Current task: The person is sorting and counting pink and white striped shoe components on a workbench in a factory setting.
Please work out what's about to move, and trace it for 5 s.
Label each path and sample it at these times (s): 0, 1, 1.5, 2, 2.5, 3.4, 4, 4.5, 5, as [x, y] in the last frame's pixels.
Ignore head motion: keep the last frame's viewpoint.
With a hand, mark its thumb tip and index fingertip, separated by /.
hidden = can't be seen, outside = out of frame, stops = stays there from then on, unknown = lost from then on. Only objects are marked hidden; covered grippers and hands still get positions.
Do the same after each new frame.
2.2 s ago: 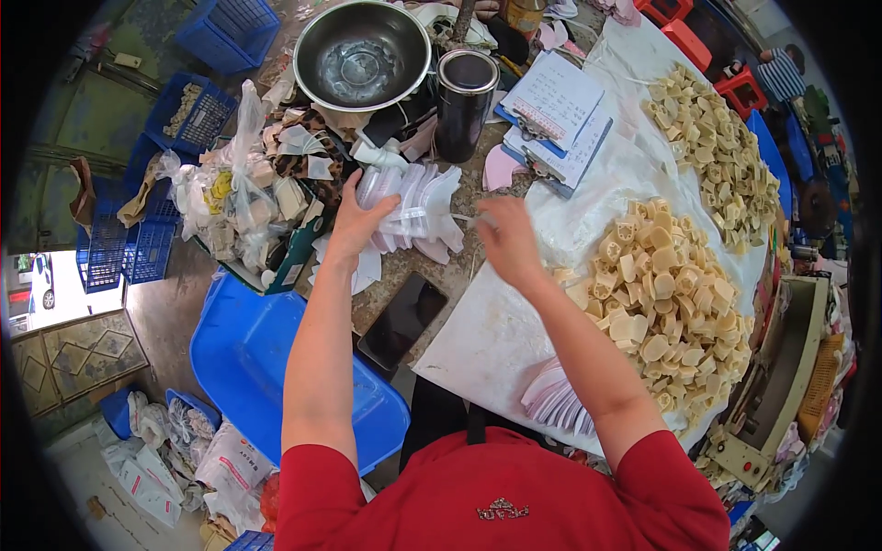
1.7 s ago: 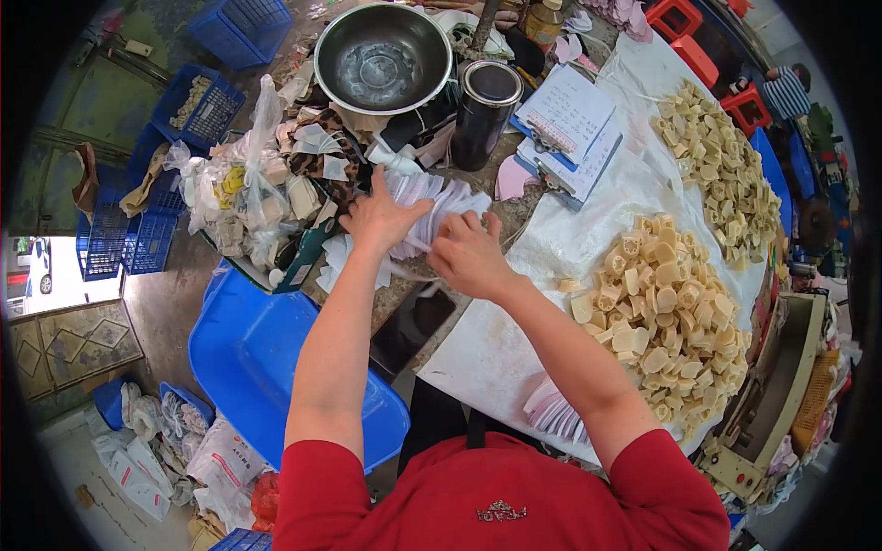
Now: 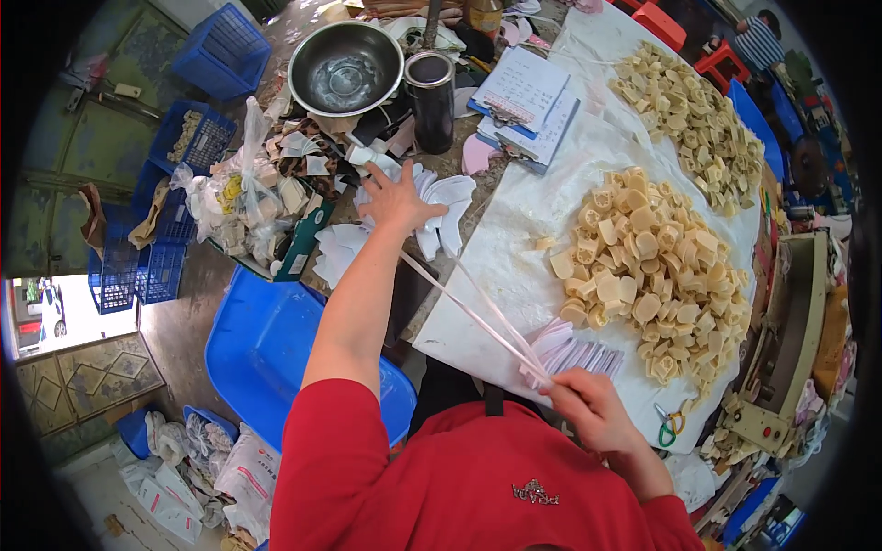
small stack of curved shoe pieces: hidden [447, 212] [490, 243] [562, 335] [561, 350] [536, 310] [566, 331] [563, 336] [572, 355]
left hand: [442, 214]/[406, 161] [437, 201]/[437, 172] [503, 240]/[501, 225] [561, 358]/[581, 319] [567, 375]/[578, 341] [543, 291]/[552, 277] [577, 347]/[589, 326] [570, 341]/[581, 333] [581, 339]/[589, 335]
right hand: [553, 392]/[544, 393] [604, 526]/[606, 522] [636, 383]/[638, 373] [586, 346]/[580, 342] [591, 355]/[585, 361] [599, 493]/[600, 480] [568, 360]/[585, 336] [574, 360]/[583, 336] [600, 356]/[605, 344]

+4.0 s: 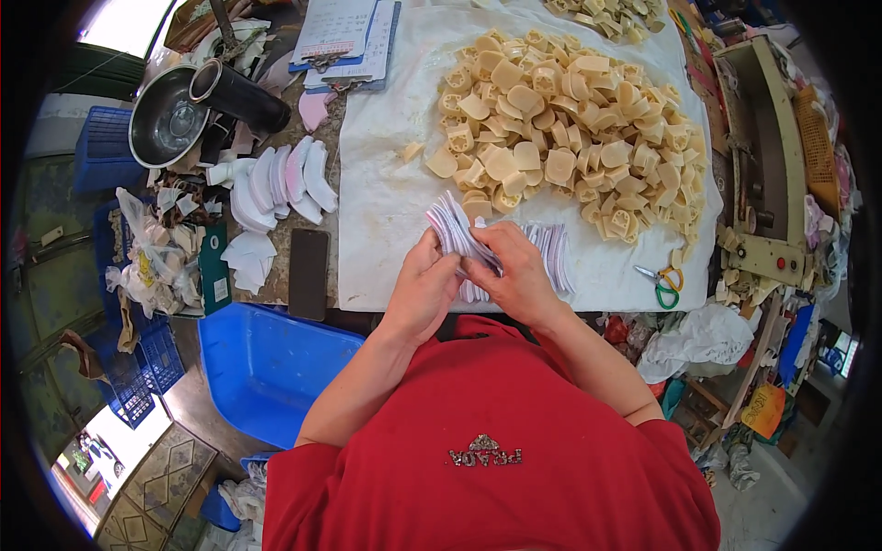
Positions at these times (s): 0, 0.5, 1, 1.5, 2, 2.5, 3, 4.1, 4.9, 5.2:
small stack of curved shoe pieces: [459, 234] [461, 240] [488, 254] [457, 257] [519, 292] hidden hidden hidden hidden hidden
small stack of curved shoe pieces: [318, 176] [318, 176] [318, 176] [318, 176] [318, 176] [312, 163] [328, 164] [477, 248] [473, 256] [475, 248]
left hand: [460, 248]/[469, 219] [455, 244]/[469, 230] [468, 237]/[485, 227] [457, 234]/[469, 220] [511, 289]/[542, 255] [331, 183]/[312, 165] [345, 187]/[328, 173] [468, 270]/[469, 216] [458, 229]/[476, 225] [457, 228]/[476, 232]
right hand: [468, 264]/[473, 232] [474, 263]/[474, 232] [514, 244]/[518, 228] [559, 275]/[570, 255] [524, 282]/[515, 274] [583, 274]/[587, 266] [600, 261]/[608, 249] [487, 250]/[484, 259] [481, 264]/[484, 257] [486, 258]/[487, 254]

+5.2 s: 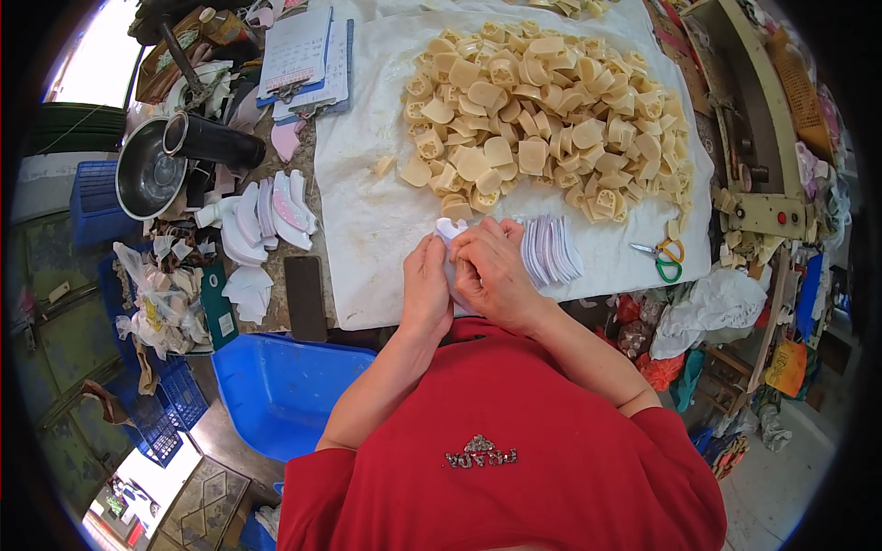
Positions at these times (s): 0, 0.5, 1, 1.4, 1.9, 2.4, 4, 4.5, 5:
small stack of curved shoe pieces: [452, 255] [405, 221] [470, 233] [473, 236] [462, 254] [501, 259] hidden hidden hidden
small stack of curved shoe pieces: hidden hidden hidden hidden hidden hidden [469, 254] [469, 259] [451, 259]
left hand: [435, 237]/[455, 237] [390, 213]/[399, 192] [474, 247]/[472, 221] [465, 247]/[475, 223] [448, 246]/[452, 225] [470, 272]/[485, 258] [454, 271]/[458, 228] [462, 277]/[467, 236] [434, 236]/[458, 234]
right hand: [466, 263]/[463, 259] [590, 361]/[589, 353] [470, 268]/[480, 233] [480, 265]/[482, 242] [579, 249]/[579, 237] [565, 252]/[562, 238] [475, 254]/[475, 262] [481, 259]/[482, 266] [471, 282]/[469, 280]

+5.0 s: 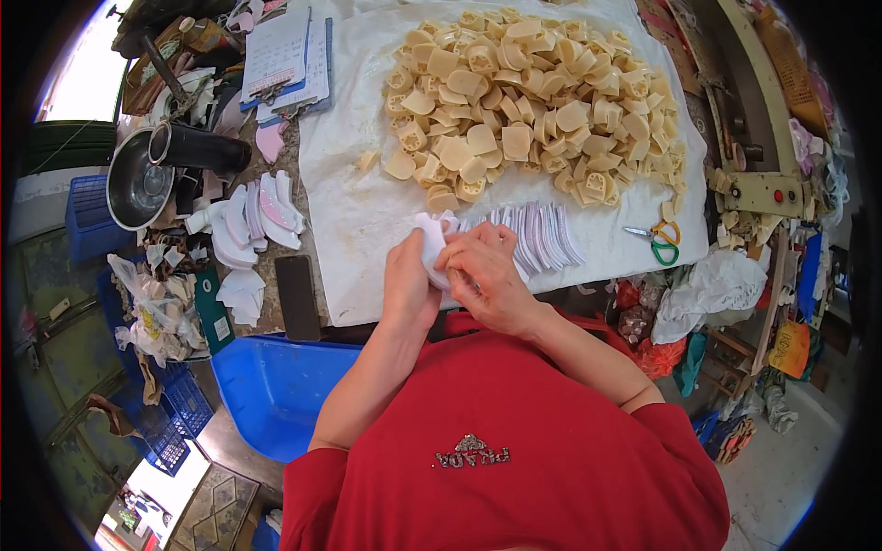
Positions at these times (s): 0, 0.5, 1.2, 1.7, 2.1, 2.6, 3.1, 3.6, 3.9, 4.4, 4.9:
small stack of curved shoe pieces: hidden hidden [274, 205] [268, 196] [280, 194] [425, 246] [451, 279] [462, 294] [494, 305] [533, 271] [580, 233]
left hand: [418, 228]/[443, 225] [427, 213]/[444, 206] [322, 217]/[306, 203] [286, 203]/[259, 198] [289, 206]/[280, 197] [413, 265]/[427, 247] [438, 285]/[459, 258] [449, 298]/[470, 289] [475, 316]/[488, 310] [516, 299]/[537, 293] [374, 245]/[377, 223]
right hand: [456, 273]/[454, 271] [563, 334]/[561, 313] [578, 233]/[580, 228] [588, 228]/[592, 218] [580, 222]/[582, 211] [454, 255]/[439, 237] [464, 261]/[461, 263] [467, 272]/[465, 275] [531, 254]/[533, 258] [553, 262]/[535, 263] [597, 237]/[596, 227]

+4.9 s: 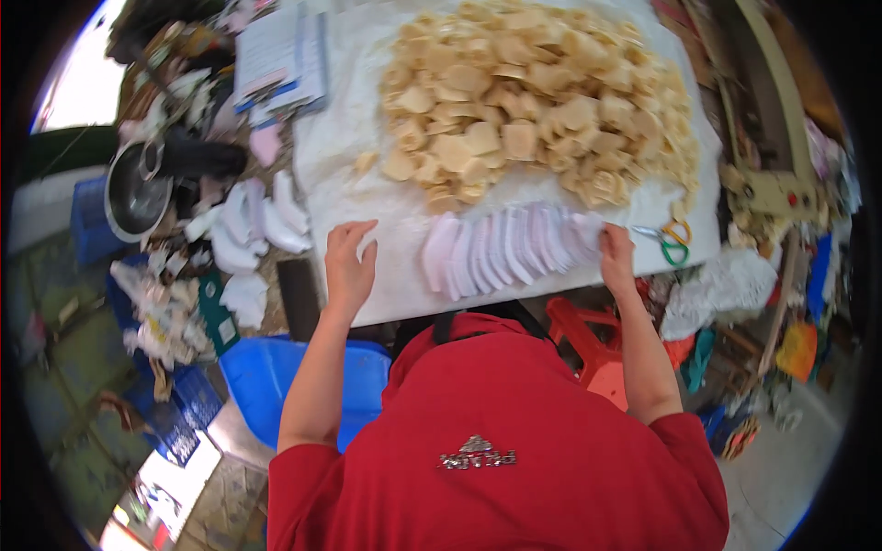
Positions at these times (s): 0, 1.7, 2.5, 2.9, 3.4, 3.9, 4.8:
small stack of curved shoe pieces: [289, 204] [297, 228] [434, 252] stops
left hand: [373, 247]/[376, 224] [313, 223]/[310, 209] [437, 276]/[417, 226] [447, 283]/[431, 229] [439, 279]/[424, 227] [445, 266]/[445, 239] [447, 263]/[437, 234]
right hand: [605, 236]/[604, 226] [552, 211]/[551, 198] [451, 255]/[453, 261] [460, 251]/[460, 258] [455, 257]/[457, 266] [454, 265]/[458, 271] [454, 257]/[459, 263]

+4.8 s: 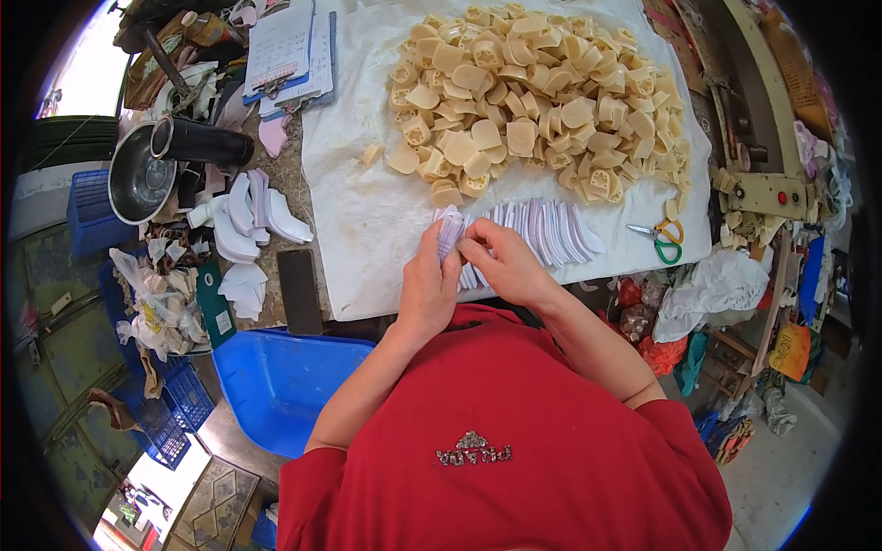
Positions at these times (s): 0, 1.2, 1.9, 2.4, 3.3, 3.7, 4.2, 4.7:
small stack of curved shoe pieces: [449, 236] [429, 237] [446, 219] [452, 223] [423, 241] [427, 243] [461, 253] [427, 250]
left hand: [453, 251]/[444, 224] [400, 214]/[415, 213] [450, 221]/[455, 201] [458, 239]/[459, 208] [422, 236]/[422, 213] [429, 244]/[431, 224] [464, 260]/[475, 245] [430, 247]/[439, 219]
right hand: [461, 245]/[464, 252] [484, 279]/[480, 278] [471, 250]/[476, 218] [459, 258]/[470, 230] [597, 252]/[602, 230] [568, 253]/[584, 232] [484, 260]/[471, 250] [472, 257]/[474, 246]

